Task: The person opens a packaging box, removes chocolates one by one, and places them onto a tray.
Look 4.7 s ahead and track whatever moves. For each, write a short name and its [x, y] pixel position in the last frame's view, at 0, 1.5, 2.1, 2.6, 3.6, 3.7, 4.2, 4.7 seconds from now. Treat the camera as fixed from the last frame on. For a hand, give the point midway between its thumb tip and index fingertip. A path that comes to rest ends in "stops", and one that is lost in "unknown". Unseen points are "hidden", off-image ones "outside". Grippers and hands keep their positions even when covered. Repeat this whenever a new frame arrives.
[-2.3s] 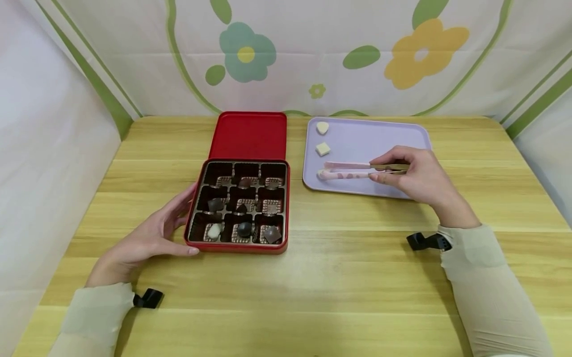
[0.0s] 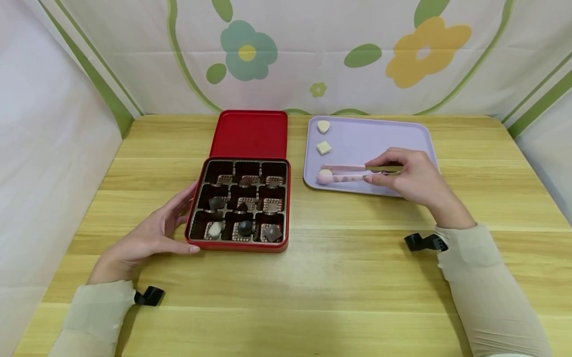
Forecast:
pink-tipped tongs: [362, 174] [318, 204] [309, 210] [301, 212] [294, 216] [292, 217] [292, 216] [297, 210]
right hand: [368, 171] [325, 207] [312, 214] [304, 215] [297, 219] [296, 219] [298, 217] [303, 212]

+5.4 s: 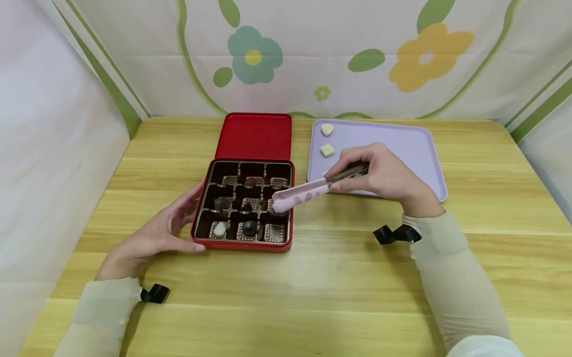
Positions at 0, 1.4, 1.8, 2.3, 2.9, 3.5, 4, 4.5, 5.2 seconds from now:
pink-tipped tongs: [322, 186] [394, 139] [403, 140] [403, 140] [400, 140] [402, 139] [400, 138] [402, 139] [339, 142]
square brown chocolate: [278, 206] [359, 135] [368, 133] [368, 134] [365, 134] [366, 133] stops
right hand: [331, 185] [401, 138] [411, 139] [409, 138] [406, 138] [406, 137] [405, 137] [406, 137] [347, 142]

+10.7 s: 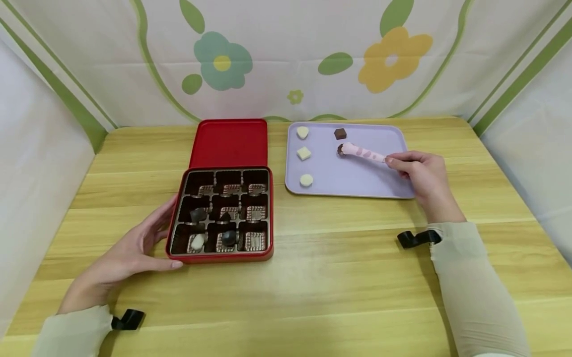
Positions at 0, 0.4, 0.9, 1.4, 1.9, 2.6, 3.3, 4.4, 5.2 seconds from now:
pink-tipped tongs: [382, 159] [381, 159] [381, 158] [385, 155] [379, 157] [377, 157] [375, 158] [379, 157] [357, 154]
right hand: [388, 156] [387, 155] [387, 154] [390, 154] [384, 155] [384, 154] [381, 156] [388, 156] [364, 155]

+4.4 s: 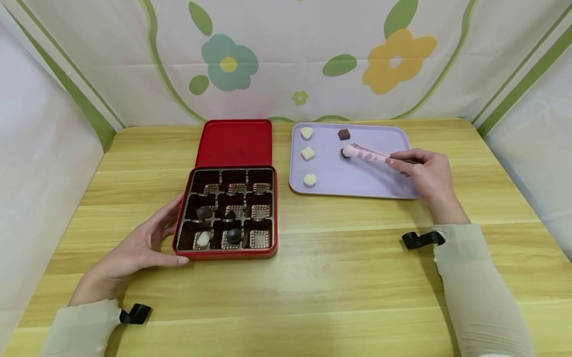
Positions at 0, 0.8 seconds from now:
pink-tipped tongs: [382, 158] [361, 155]
right hand: [391, 156] [368, 156]

